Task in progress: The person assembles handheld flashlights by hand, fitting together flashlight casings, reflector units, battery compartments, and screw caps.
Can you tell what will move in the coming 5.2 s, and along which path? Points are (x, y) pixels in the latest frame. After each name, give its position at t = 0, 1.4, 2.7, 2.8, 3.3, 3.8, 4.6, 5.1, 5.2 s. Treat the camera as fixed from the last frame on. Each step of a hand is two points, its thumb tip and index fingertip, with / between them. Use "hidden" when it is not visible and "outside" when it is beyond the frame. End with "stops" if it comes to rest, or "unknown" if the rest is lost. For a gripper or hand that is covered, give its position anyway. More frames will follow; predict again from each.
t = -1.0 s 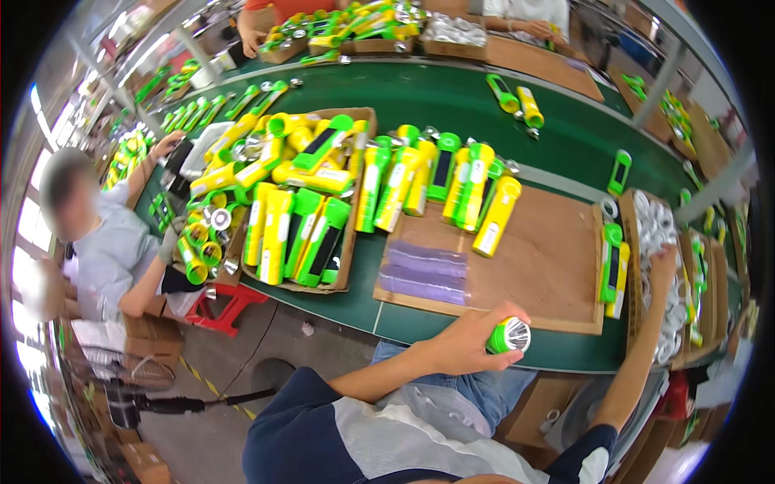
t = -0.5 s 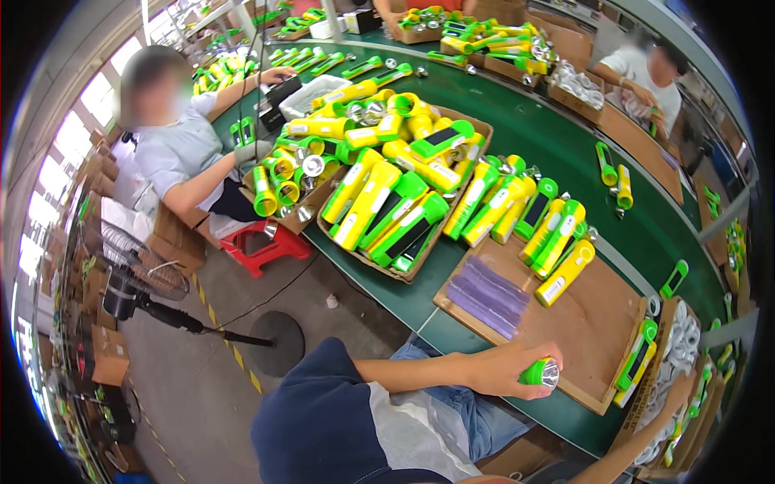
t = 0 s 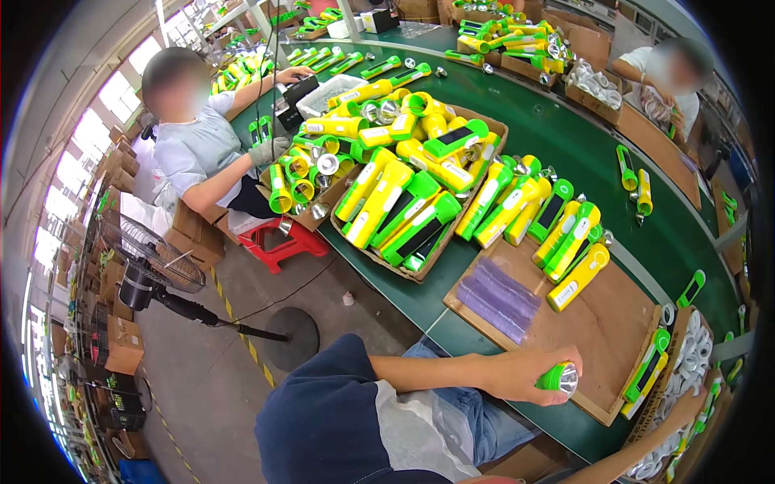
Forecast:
green and yellow flashlight with reflector: (557, 379) (547, 381) (502, 427) (499, 419) (598, 385) (583, 366) (558, 388) (557, 397) (553, 403)
white screw cap ring: hidden (587, 366) hidden hidden (630, 389) (611, 374) (589, 394) (605, 404) (591, 409)
left hand: (557, 405)/(576, 376) (578, 370)/(597, 323) (538, 435)/(556, 421) (548, 432)/(562, 415) (570, 400)/(572, 365) (581, 383)/(597, 361) (571, 402)/(588, 381) (548, 413)/(570, 397) (545, 419)/(575, 394)
right hand: (696, 391)/(705, 387) (567, 374)/(595, 338) (585, 426)/(574, 407) (587, 447)/(568, 437) (662, 360)/(623, 339) (603, 374)/(620, 351) (564, 395)/(592, 369) (566, 430)/(605, 381) (557, 422)/(597, 379)

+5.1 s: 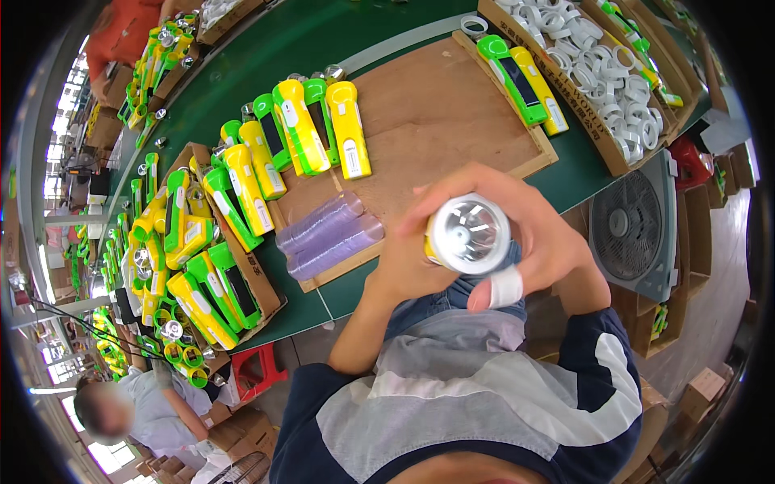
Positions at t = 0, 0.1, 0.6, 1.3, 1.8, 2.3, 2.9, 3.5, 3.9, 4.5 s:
green and yellow flashlight with reflector: (463, 235) (464, 247) (470, 258) (463, 257) (454, 213) (460, 202) (458, 204) (463, 234) (465, 215) (460, 210)
white screw cap ring: (470, 234) (470, 246) (475, 257) (460, 258) (453, 191) (459, 175) (465, 158) (485, 218) (479, 214) (465, 210)
left hand: (478, 252)/(473, 217) (480, 264)/(471, 213) (477, 289)/(482, 241) (468, 289)/(470, 235) (476, 224)/(461, 192) (488, 211)/(476, 199) (488, 197)/(461, 177) (454, 256)/(473, 206) (454, 225)/(447, 173) (486, 221)/(458, 154)
right hand: (461, 312)/(426, 223) (452, 304)/(426, 224) (481, 289)/(430, 244) (470, 267)/(412, 248) (447, 191)/(418, 176) (444, 183)/(427, 155) (453, 157)/(432, 148) (502, 234)/(446, 185) (481, 250)/(448, 157) (469, 249)/(448, 159)

